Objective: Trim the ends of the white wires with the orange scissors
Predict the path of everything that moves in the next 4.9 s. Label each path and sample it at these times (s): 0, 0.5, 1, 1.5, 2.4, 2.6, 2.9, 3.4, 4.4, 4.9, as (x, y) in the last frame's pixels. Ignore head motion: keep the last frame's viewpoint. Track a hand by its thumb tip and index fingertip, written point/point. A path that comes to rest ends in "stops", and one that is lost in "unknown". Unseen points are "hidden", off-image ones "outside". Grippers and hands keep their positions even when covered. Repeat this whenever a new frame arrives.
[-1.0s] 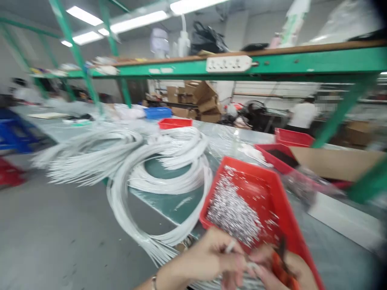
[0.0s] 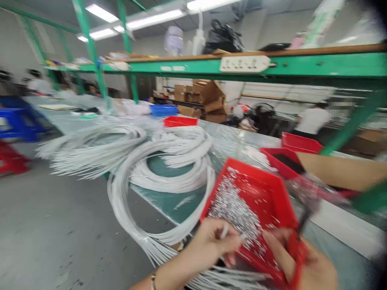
orange-handled scissors: (298, 246) (287, 252) (262, 289) (289, 268) outside outside outside outside outside outside
coiled bundle of white wires: (145, 201) (161, 193) (162, 192) (162, 193) (155, 195) stops
left hand: (245, 239)/(242, 248) (247, 237)/(244, 250) (252, 239)/(244, 256) (247, 237)/(243, 250) (249, 272)/(244, 268) (250, 280)/(247, 278) (252, 282)/(246, 285) (257, 284)/outside (254, 284)/outside (255, 286)/outside
right hand: (270, 227)/(268, 232) (268, 243)/(264, 226) outside/(257, 260) (273, 272)/(278, 240) outside/(261, 285) outside outside outside (260, 289)/outside (265, 275)/outside

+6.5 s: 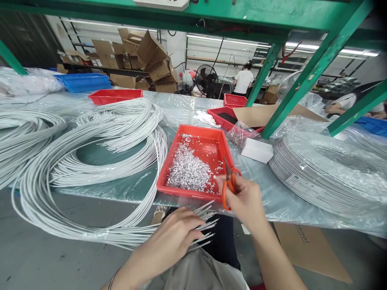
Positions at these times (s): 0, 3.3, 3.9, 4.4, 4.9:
orange-handled scissors: (229, 182) hidden hidden (244, 188) (248, 191)
coiled bundle of white wires: (68, 189) (110, 157) (112, 154) (114, 156) (110, 155)
left hand: (200, 233)/(208, 232) (234, 201)/(227, 202) (228, 198)/(228, 209) (233, 202)/(230, 212) (228, 198)/(222, 204)

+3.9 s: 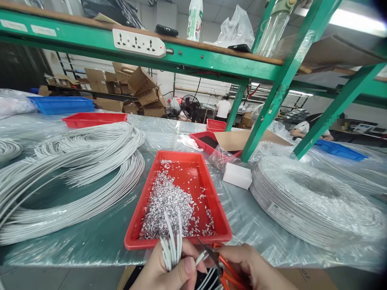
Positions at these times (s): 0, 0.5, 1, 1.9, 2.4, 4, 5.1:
orange-handled scissors: hidden (217, 238) (222, 241) (212, 234) (216, 237) hidden (237, 266)
coiled bundle of white wires: (36, 209) (42, 211) (39, 208) (19, 211) (16, 215) (1, 246) (12, 257)
left hand: (197, 257)/(200, 270) (203, 262)/(204, 273) (200, 253)/(195, 260) (195, 246)/(184, 253) (198, 243)/(189, 252) (186, 253)/(180, 260) (199, 269)/(199, 285)

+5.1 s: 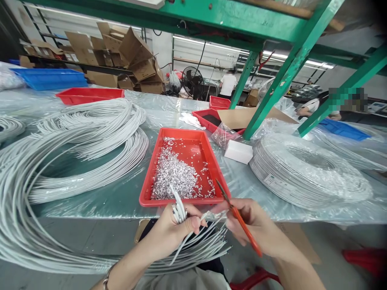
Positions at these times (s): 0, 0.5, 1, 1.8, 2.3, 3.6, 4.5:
orange-handled scissors: (236, 214) (228, 207) (227, 209) (220, 206) (225, 213) (226, 211) (227, 217)
coiled bundle of white wires: (48, 205) (57, 200) (54, 201) (42, 207) (40, 206) (48, 203) (43, 205)
left hand: (204, 217)/(203, 228) (206, 217)/(205, 224) (209, 217)/(200, 224) (209, 228)/(203, 235) (203, 220)/(201, 231) (207, 226)/(199, 230) (202, 221)/(202, 231)
right hand: (218, 223)/(214, 224) (210, 210)/(213, 221) (204, 216)/(207, 219) (205, 213)/(212, 230) (200, 223)/(200, 225) (206, 216)/(215, 231) (202, 228)/(198, 219)

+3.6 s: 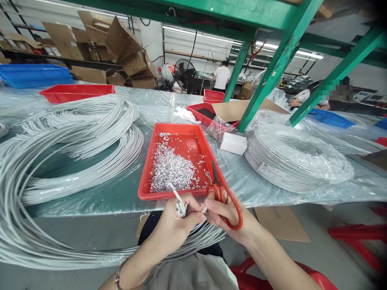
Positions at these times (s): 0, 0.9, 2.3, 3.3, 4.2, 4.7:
orange-handled scissors: (221, 197) (223, 202) (216, 169) (231, 242) (230, 248) (238, 234)
coiled bundle of white wires: (44, 200) (38, 201) (31, 210) (19, 224) (32, 213) (26, 217)
left hand: (204, 213)/(197, 217) (199, 208)/(200, 217) (198, 210)/(200, 205) (199, 221)/(199, 220) (207, 228)/(200, 230) (205, 226)/(203, 240)
right hand: (203, 203)/(212, 216) (200, 214)/(195, 206) (213, 171)/(209, 158) (233, 259)/(215, 211) (238, 259)/(215, 229) (221, 241)/(217, 235)

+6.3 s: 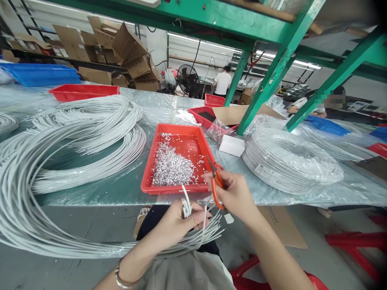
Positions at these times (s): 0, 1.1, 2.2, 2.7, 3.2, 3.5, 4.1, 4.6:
orange-handled scissors: (216, 181) (209, 202) (219, 232) (225, 220) (222, 206) (219, 201) (219, 202) (218, 206)
left hand: (209, 214)/(209, 221) (201, 207)/(204, 216) (195, 210)/(192, 217) (202, 214)/(197, 231) (199, 209)/(198, 216) (200, 207)/(194, 217) (196, 203)/(192, 217) (196, 209)/(192, 219)
right hand: (207, 180)/(213, 191) (195, 201)/(200, 199) (221, 239)/(209, 224) (207, 226)/(206, 220) (202, 209)/(207, 215) (203, 199)/(202, 212) (193, 205)/(195, 208) (193, 211)/(193, 218)

